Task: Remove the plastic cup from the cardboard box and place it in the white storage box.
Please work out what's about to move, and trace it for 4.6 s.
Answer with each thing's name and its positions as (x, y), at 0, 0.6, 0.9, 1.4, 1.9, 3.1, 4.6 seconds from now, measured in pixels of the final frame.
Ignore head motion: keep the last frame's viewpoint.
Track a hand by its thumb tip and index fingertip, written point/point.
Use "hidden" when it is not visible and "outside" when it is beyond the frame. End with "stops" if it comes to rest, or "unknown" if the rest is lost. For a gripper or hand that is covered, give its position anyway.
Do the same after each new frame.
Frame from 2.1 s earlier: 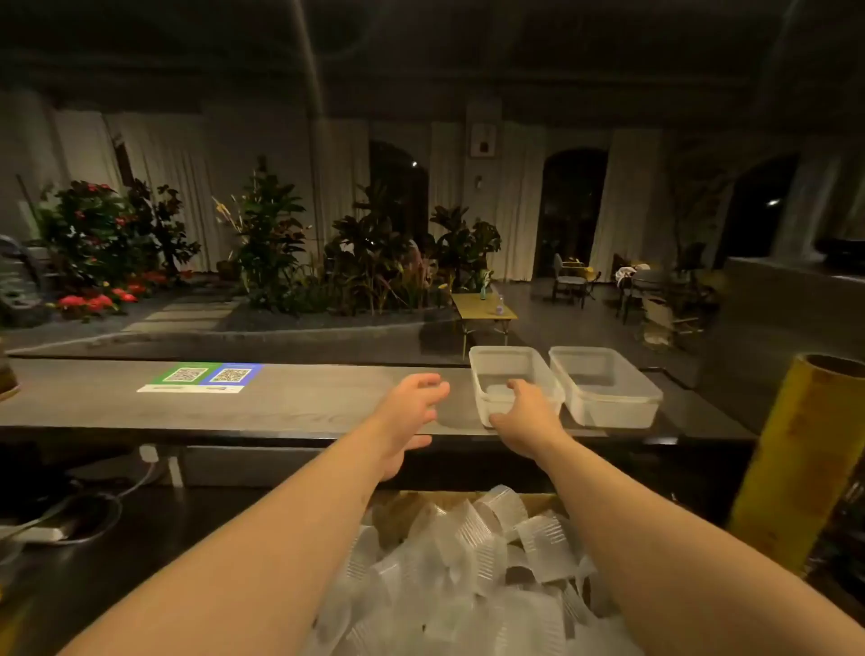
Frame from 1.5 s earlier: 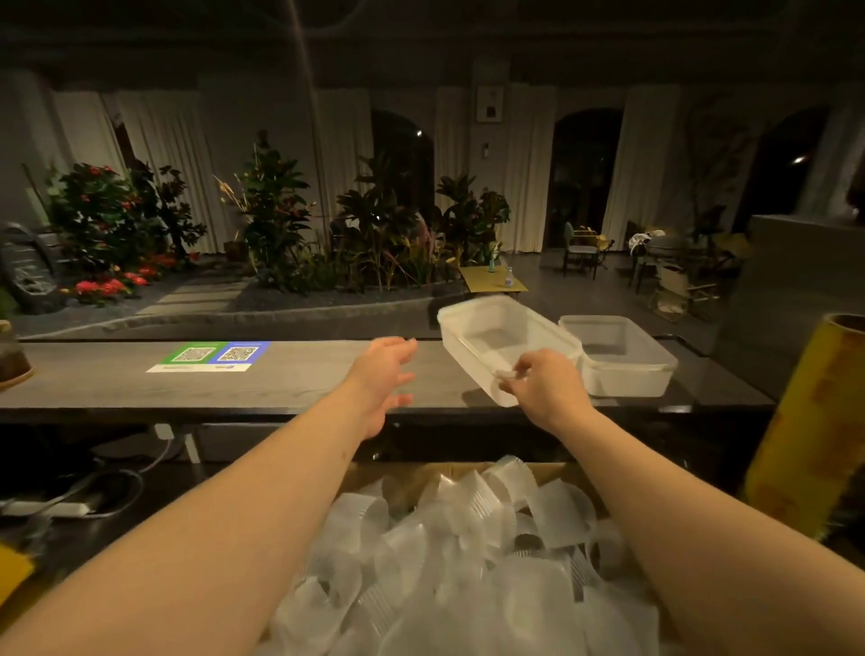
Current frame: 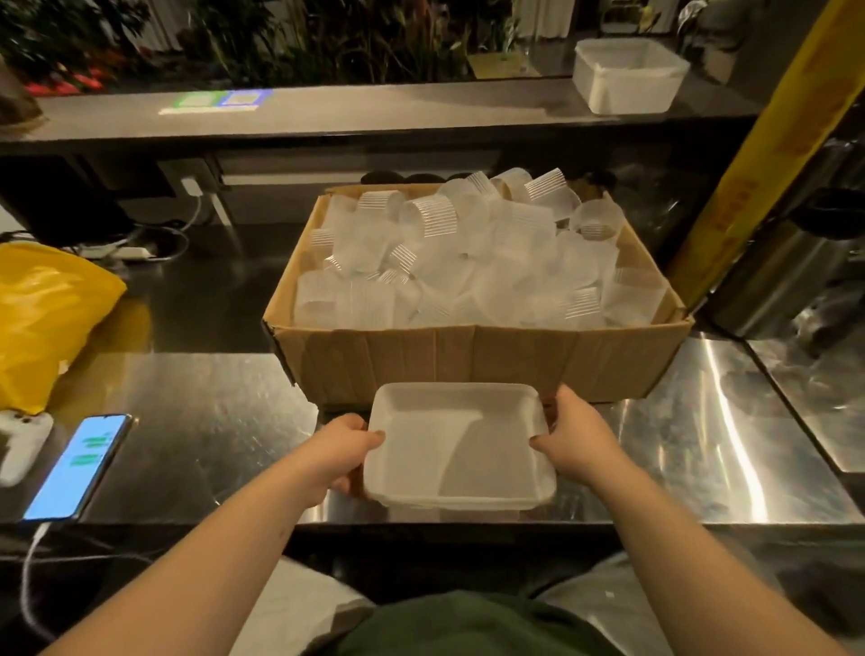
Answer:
stack of clear plastic cups: hidden hidden (427, 261) (421, 263) (430, 255) (440, 285) (322, 279)
clear ribbed plastic cup: hidden hidden (503, 281) (492, 283) (499, 244) hidden hidden
left hand: (383, 432)/(376, 438) (399, 426)/(382, 433) (430, 288)/(419, 279) (405, 258)/(409, 269) (415, 247)/(424, 246) (447, 253)/(436, 251) (334, 248)/(301, 247)
right hand: (529, 438)/(546, 398) (514, 442)/(525, 419) (511, 273)/(519, 258) (505, 278)/(508, 282) (503, 271)/(514, 286) (514, 238)/(543, 186) (390, 293)/(390, 304)

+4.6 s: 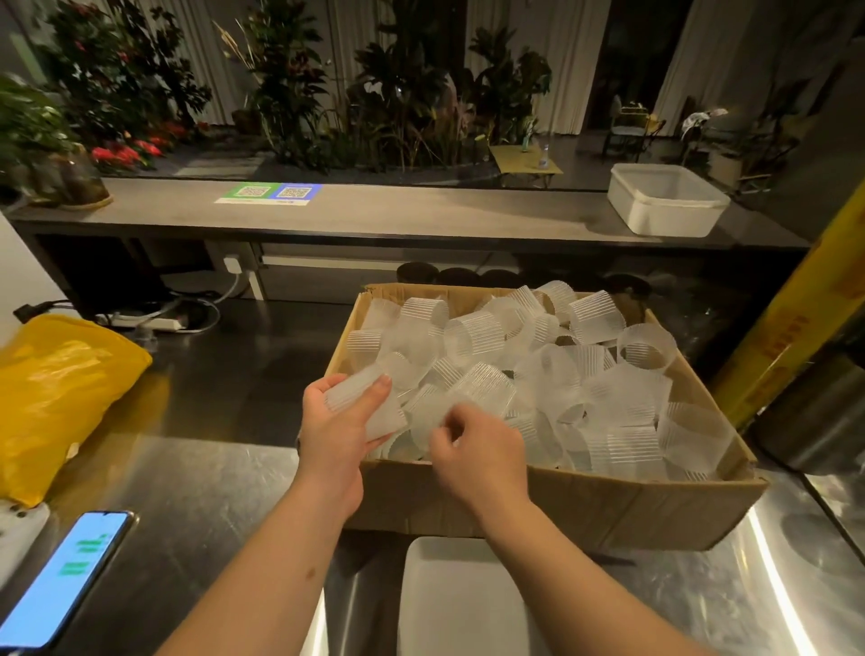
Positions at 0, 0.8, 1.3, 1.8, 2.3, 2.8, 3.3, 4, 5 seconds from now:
stack of clear plastic cups: (368, 404) (385, 403) (407, 405) (428, 402) (417, 395) (424, 397) (434, 395) (435, 396) (427, 392)
left hand: (385, 375)/(348, 366) (399, 379)/(374, 365) (412, 380)/(400, 368) (444, 387)/(426, 371) (424, 374)/(398, 361) (434, 381)/(410, 364) (437, 386)/(413, 366) (439, 390)/(416, 369) (431, 380)/(409, 365)
right hand: (438, 423)/(437, 434) (454, 423)/(449, 397) (538, 368)/(533, 360) (475, 376)/(471, 378) (468, 332)/(473, 316) (453, 399)/(445, 395) (531, 376)/(531, 383) (504, 354)/(496, 323) (500, 353)/(496, 357)

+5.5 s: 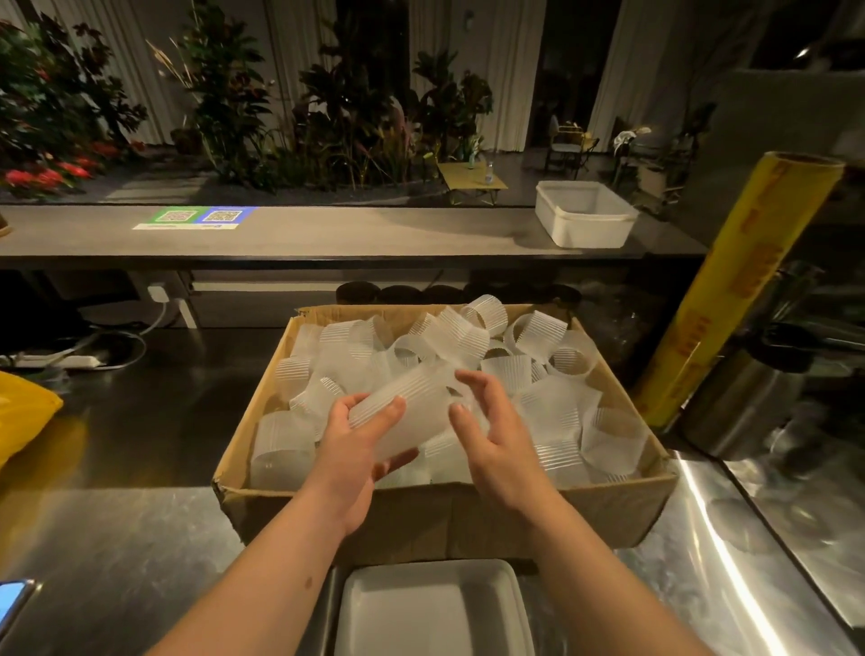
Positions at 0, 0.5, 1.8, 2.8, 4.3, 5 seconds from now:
clear ribbed plastic cup: (549, 408) hidden (508, 379) hidden hidden hidden
right hand: (444, 405)/(450, 376) (490, 393)/(489, 400) (513, 374)/(504, 364) (481, 430)/(442, 418) (475, 372)/(485, 382) (493, 478)/(460, 466)

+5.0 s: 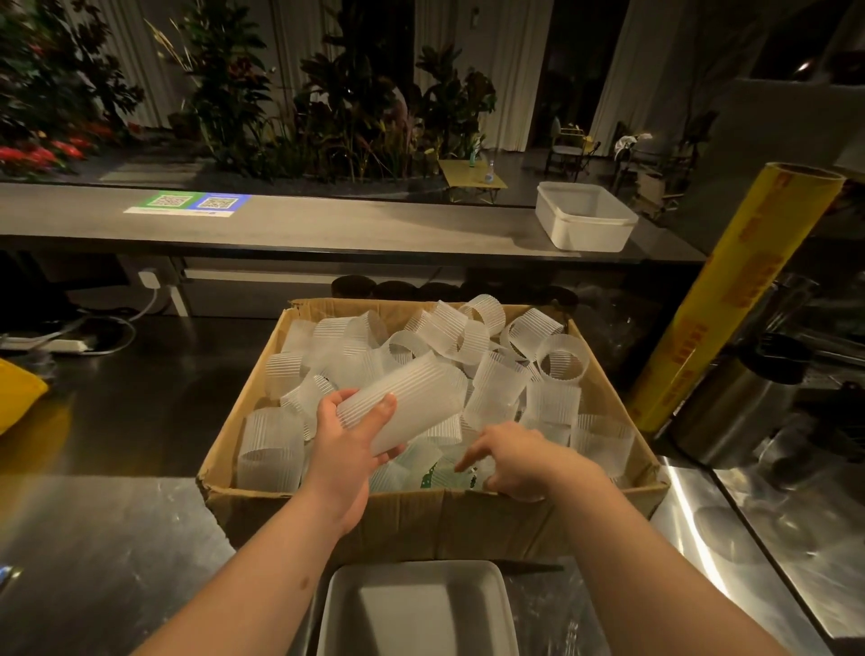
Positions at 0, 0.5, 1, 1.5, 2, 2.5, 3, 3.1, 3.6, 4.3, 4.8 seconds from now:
stack of clear plastic cups: (403, 404) (389, 398) (408, 406) (405, 405) (404, 406) (411, 406) (415, 411) (415, 412) (419, 404) (417, 409) (425, 401)
clear ribbed plastic cup: hidden (506, 471) (506, 471) (498, 464) (490, 368) hidden hidden hidden hidden hidden hidden
right hand: (482, 479)/(449, 466) (496, 429)/(511, 434) (467, 408)/(478, 418) (486, 479)/(480, 463) (502, 386)/(517, 401) (466, 411)/(469, 421) (561, 484)/(532, 473) (531, 469)/(537, 460) (493, 392)/(502, 357) (508, 382)/(516, 354) (500, 390)/(517, 398)

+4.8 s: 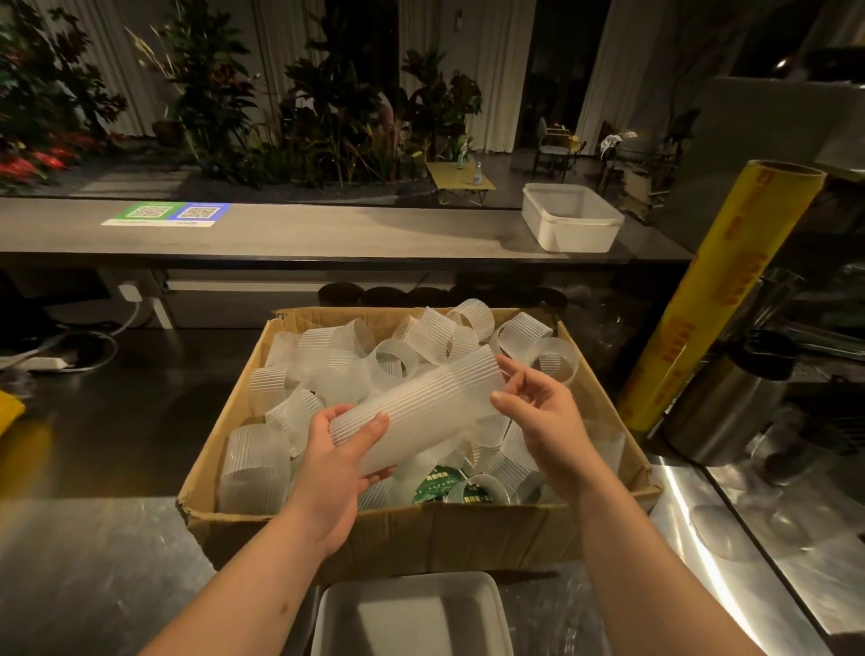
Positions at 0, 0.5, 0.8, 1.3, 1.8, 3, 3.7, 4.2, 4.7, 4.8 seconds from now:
clear ribbed plastic cup: hidden hidden hidden hidden hidden hidden (522, 404) (525, 385) hidden hidden
right hand: (488, 399)/(505, 407) (531, 401)/(537, 374) (517, 394)/(528, 399) (493, 394)/(504, 400) (558, 427)/(566, 416) (528, 404)/(532, 389) (503, 402)/(529, 397) (517, 389)/(501, 387) (532, 366)/(508, 375) (527, 380)/(522, 375)

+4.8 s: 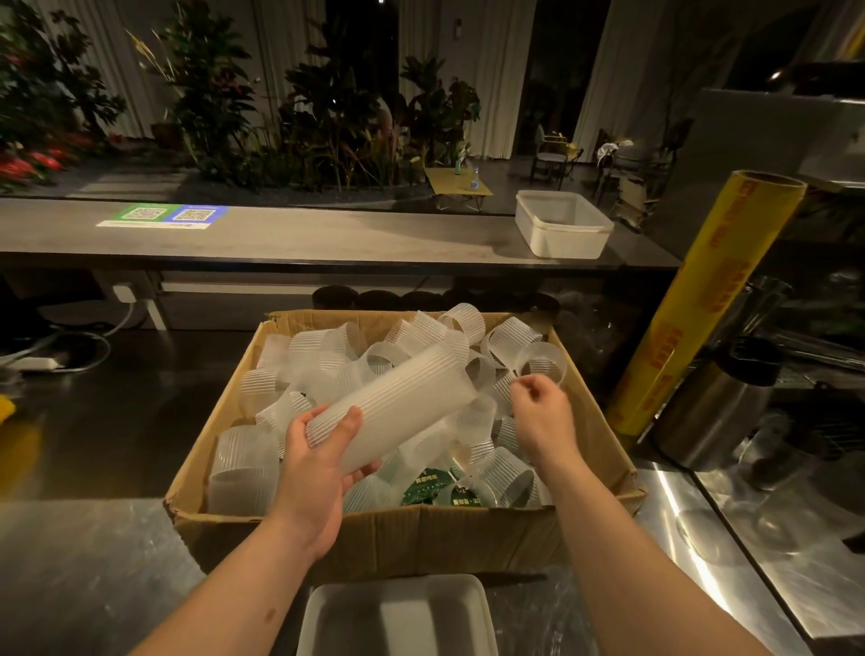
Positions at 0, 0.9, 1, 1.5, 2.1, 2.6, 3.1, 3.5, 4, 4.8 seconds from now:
stack of clear plastic cups: (391, 407) (395, 409) (395, 409) (421, 427) (383, 398) (385, 400) (412, 419) (410, 418) (411, 416) (418, 417)
clear ribbed plastic cup: hidden hidden hidden (542, 365) (542, 365) (542, 365) (542, 365) (540, 365) (516, 379) hidden
left hand: (357, 417)/(337, 398) (361, 419)/(339, 397) (360, 419)/(339, 399) (370, 430)/(361, 407) (338, 411)/(320, 394) (337, 412)/(330, 397) (364, 422)/(352, 404) (362, 423)/(351, 403) (363, 421)/(352, 402) (376, 435)/(358, 412)
right hand: (515, 383)/(511, 378) (506, 368)/(516, 375) (509, 369)/(520, 365) (484, 420)/(466, 412) (429, 429)/(434, 402) (508, 395)/(497, 398) (474, 403)/(464, 396) (525, 396)/(528, 368) (535, 378)/(532, 382) (478, 408)/(486, 336)

